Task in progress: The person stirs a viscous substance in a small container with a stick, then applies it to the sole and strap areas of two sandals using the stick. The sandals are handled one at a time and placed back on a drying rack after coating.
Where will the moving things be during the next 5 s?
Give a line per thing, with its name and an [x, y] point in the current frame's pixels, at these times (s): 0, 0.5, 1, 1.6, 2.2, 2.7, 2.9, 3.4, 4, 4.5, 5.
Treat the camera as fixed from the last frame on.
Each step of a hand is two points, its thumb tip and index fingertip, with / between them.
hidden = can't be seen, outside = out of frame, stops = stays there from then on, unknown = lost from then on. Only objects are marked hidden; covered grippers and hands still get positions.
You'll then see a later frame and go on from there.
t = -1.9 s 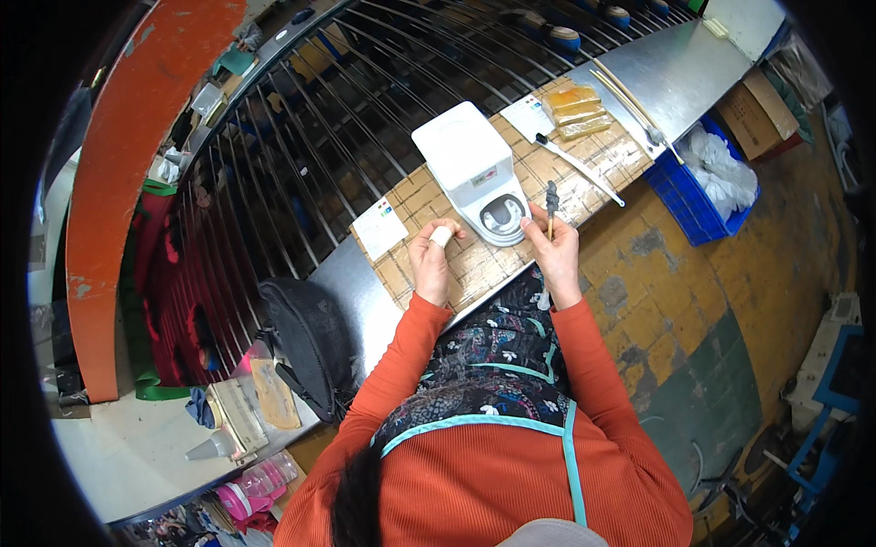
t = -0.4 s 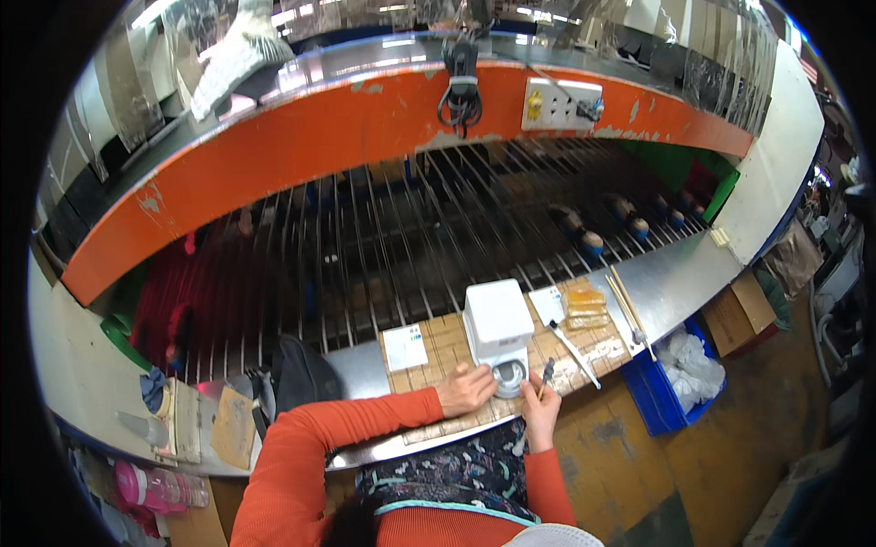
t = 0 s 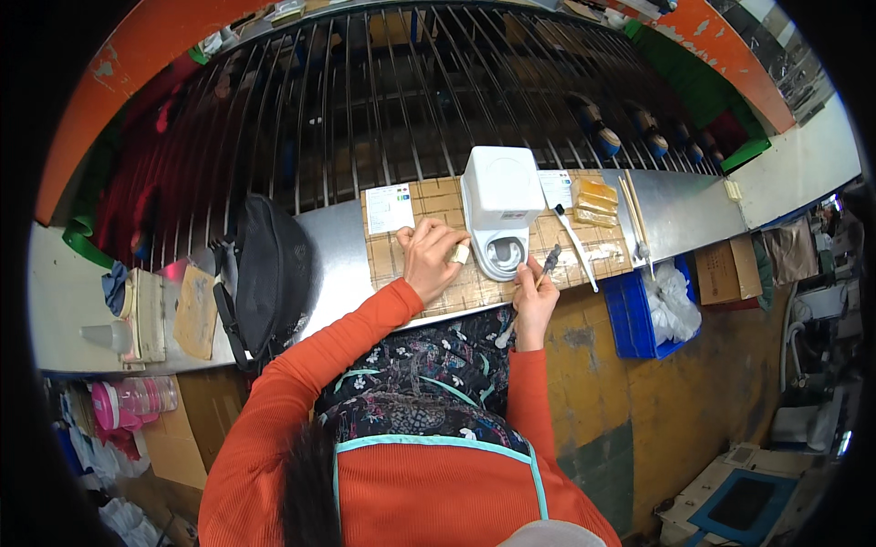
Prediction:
wooden stick with gray swab tip: [539, 279] [538, 283] [553, 283] [537, 246] [535, 248] [619, 258] [626, 272] [596, 262] [608, 247] [532, 230] [388, 206]
left hand: [463, 247]/[462, 238] [487, 256]/[478, 250] [446, 237]/[446, 234] [500, 233]/[512, 210] [499, 233]/[507, 199] [487, 226]/[471, 215] [470, 213]/[454, 221] [483, 207]/[475, 211] [220, 206]/[213, 186] [217, 348]/[173, 319] [199, 341]/[165, 330]
right hand: [520, 266]/[523, 257] [520, 268]/[523, 258] [534, 265]/[539, 257] [516, 244]/[528, 247] [522, 246]/[531, 239] [639, 248]/[621, 260] [650, 260]/[629, 272] [596, 242]/[578, 257] [570, 222]/[570, 217] [509, 215]/[510, 210] [395, 235]/[403, 211]

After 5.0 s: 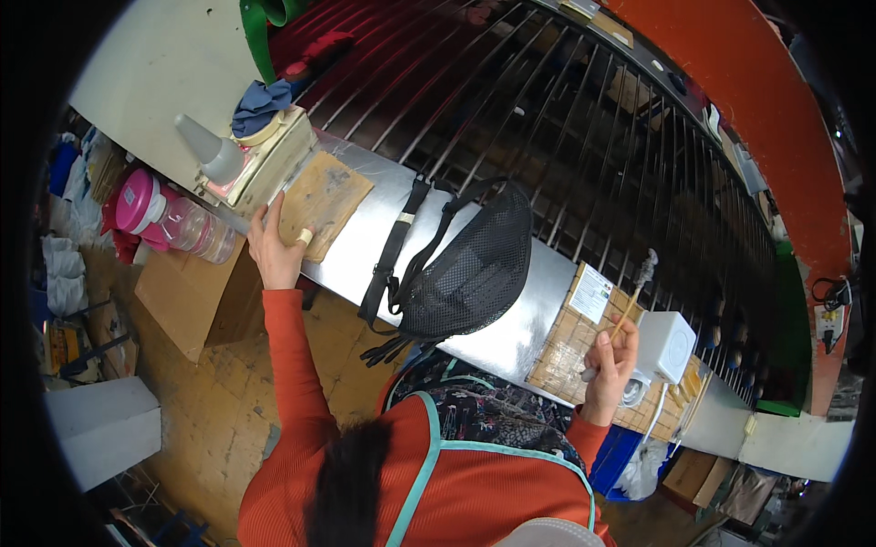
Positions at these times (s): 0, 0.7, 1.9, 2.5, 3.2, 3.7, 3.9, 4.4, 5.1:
wooden stick with gray swab tip: [623, 317] [600, 316] [733, 464] [713, 433] [702, 412] stops
stained brown cardboard piece: [322, 204] [299, 200] [731, 424] [697, 416] [703, 408] stops
black-strap cork sandal on blue last: [746, 349] [746, 349] [746, 349] [746, 349] [746, 349] [746, 349] [746, 349] [739, 332] [753, 298]
left hand: [307, 231]/[279, 191] [285, 190]/[266, 165] [596, 251]/[601, 245] [598, 289]/[595, 280] [595, 287]/[591, 278] [594, 284]/[593, 281] [596, 292]/[595, 287] [597, 284]/[594, 281] [588, 272]/[580, 277]
right hand: [602, 333]/[614, 317] [566, 327]/[569, 315] [719, 454]/[719, 453] [700, 435]/[702, 434] [691, 415]/[694, 414] [704, 357]/[707, 359] [688, 320]/[712, 314] [736, 341]/[728, 347] [747, 294]/[748, 299]

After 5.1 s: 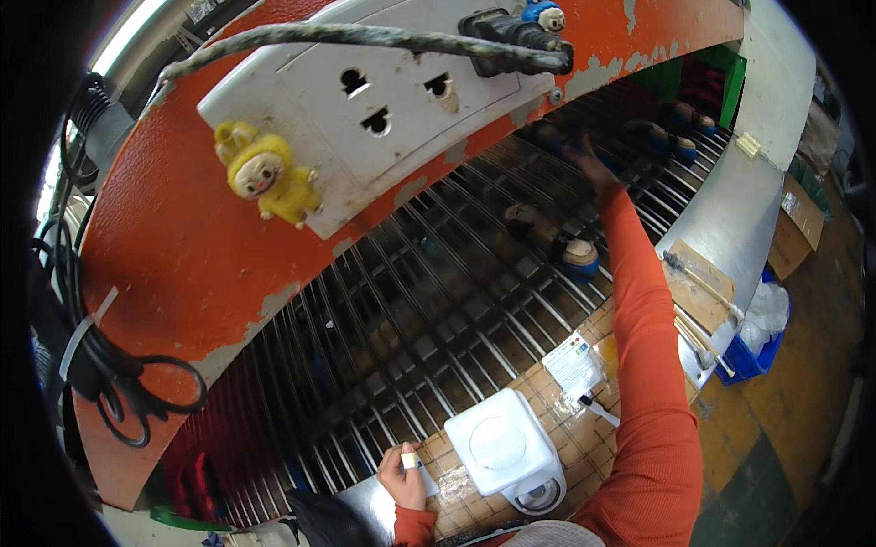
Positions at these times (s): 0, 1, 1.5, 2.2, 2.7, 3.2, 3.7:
black-strap cork sandal on blue last: [554, 243] [434, 537] outside [425, 525] outside outside outside
white brush with black bristles: [602, 412] [602, 412] [619, 391] [578, 469] stops
left hand: [407, 446]/[415, 448] outside/[473, 479] outside/[456, 505] [425, 540]/[441, 496] outside/[359, 502] outside/[318, 518] outside/[326, 533]
right hand: [565, 142]/[579, 133] outside/[456, 536] [620, 400]/[631, 388] [581, 470]/[578, 467] [585, 472]/[583, 470] [583, 469]/[579, 467] [582, 468]/[576, 468]

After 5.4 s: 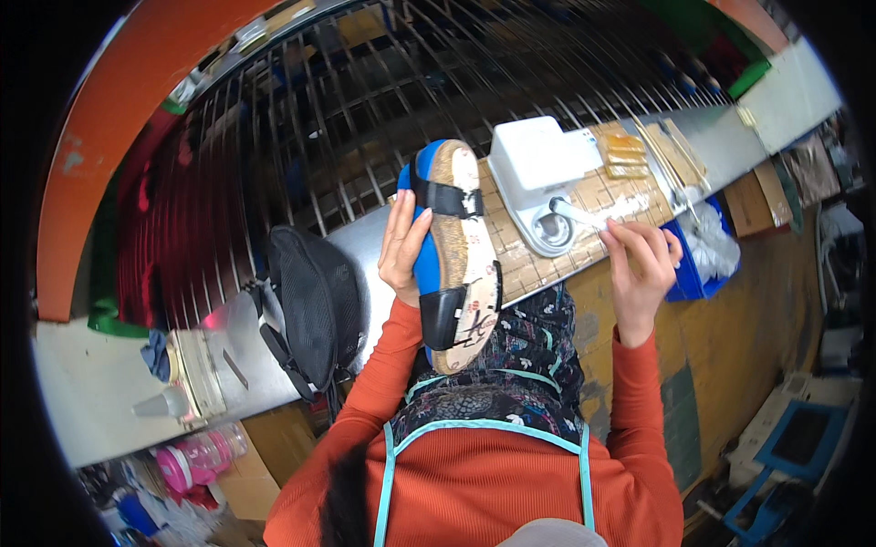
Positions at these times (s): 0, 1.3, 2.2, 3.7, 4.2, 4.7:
black-strap cork sandal on blue last: [452, 254] [452, 263] [448, 269] [430, 250] [435, 256] [426, 248]
white brush with black bristles: [600, 223] [526, 188] [531, 200] [520, 269] [499, 243] [493, 245]
left hand: [456, 237]/[426, 209] [444, 255]/[441, 237] [449, 250]/[447, 225] [421, 226]/[405, 209] [428, 243]/[423, 225] [420, 243]/[423, 232]
right hand: [603, 240]/[609, 234] [526, 209]/[525, 187] [537, 208]/[526, 190] [513, 271]/[506, 253] [509, 260]/[507, 240] [502, 263]/[503, 242]

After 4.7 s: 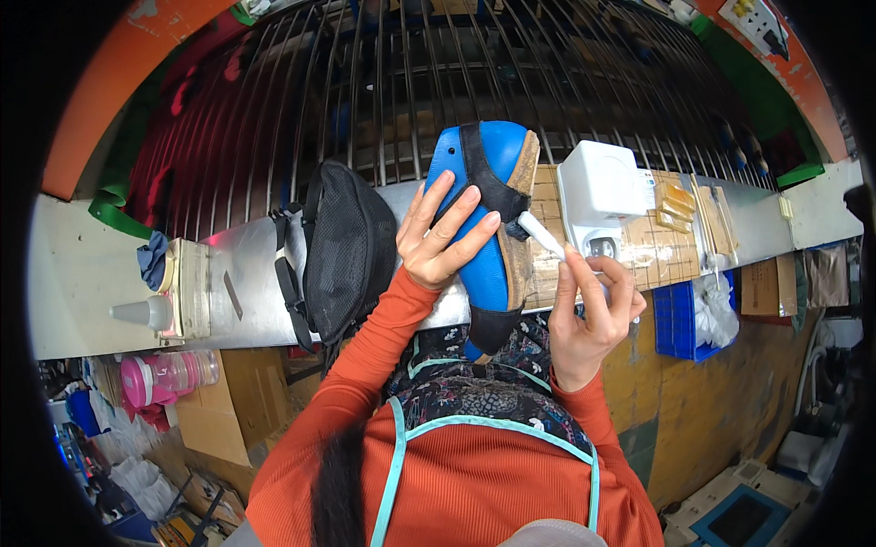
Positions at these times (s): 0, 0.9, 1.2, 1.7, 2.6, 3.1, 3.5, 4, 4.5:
black-strap cork sandal on blue last: [493, 232] [502, 242] [510, 240] [503, 236] [499, 219] [498, 217] [492, 214] [485, 195] [482, 195]
white brush with black bristles: [558, 250] [575, 252] [579, 254] [568, 260] [557, 287] [564, 286] [566, 258] [553, 284] [546, 257]
left hand: [485, 225]/[499, 216] [498, 231]/[504, 214] [505, 229]/[512, 214] [499, 218]/[502, 201] [490, 190]/[490, 170] [491, 190]/[486, 169] [488, 188]/[466, 160] [479, 174]/[454, 139] [469, 173]/[461, 145]
right hand: [560, 270]/[570, 251] [577, 267]/[585, 249] [583, 264]/[586, 245] [576, 268]/[575, 252] [561, 295]/[565, 281] [569, 293]/[575, 279] [573, 267]/[575, 249] [556, 298]/[557, 281] [550, 275]/[557, 253]

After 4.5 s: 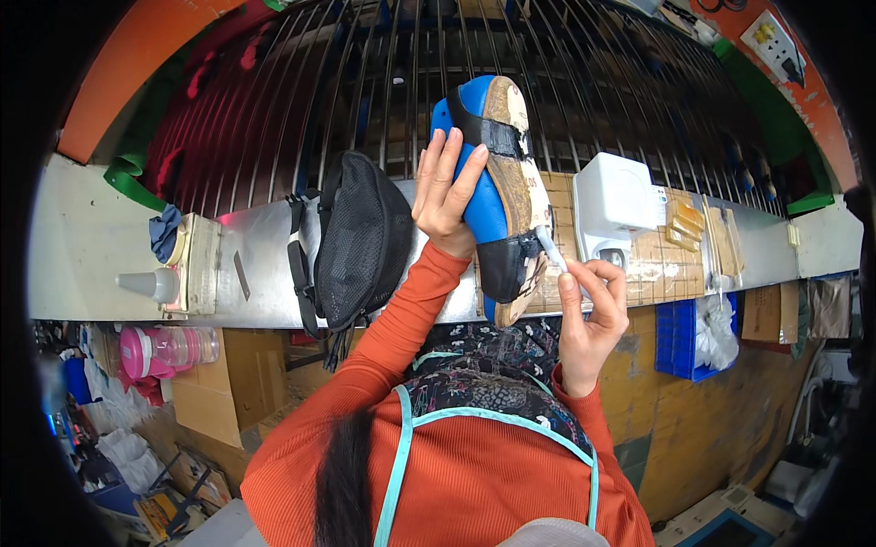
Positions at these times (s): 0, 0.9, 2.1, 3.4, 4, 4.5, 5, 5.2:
black-strap cork sandal on blue last: [501, 196] [512, 188] [498, 189] [547, 240] [542, 261] [511, 285] [525, 294] [532, 301]
white brush with black bristles: [558, 261] [563, 288] [564, 271] [579, 252] [572, 258] [642, 275] [629, 274] [631, 288]
left hand: [490, 174]/[486, 146] [494, 164]/[494, 128] [480, 175]/[484, 133] [519, 263]/[528, 216] [522, 336]/[537, 291] [515, 357]/[539, 308] [529, 366]/[551, 305] [530, 370]/[552, 314]
right hand: [560, 278]/[569, 258] [559, 298]/[570, 286] [564, 289]/[571, 273] [576, 264]/[582, 249] [569, 265]/[572, 250] [649, 284]/[652, 277] [636, 279]/[637, 281] [634, 281]/[626, 288]

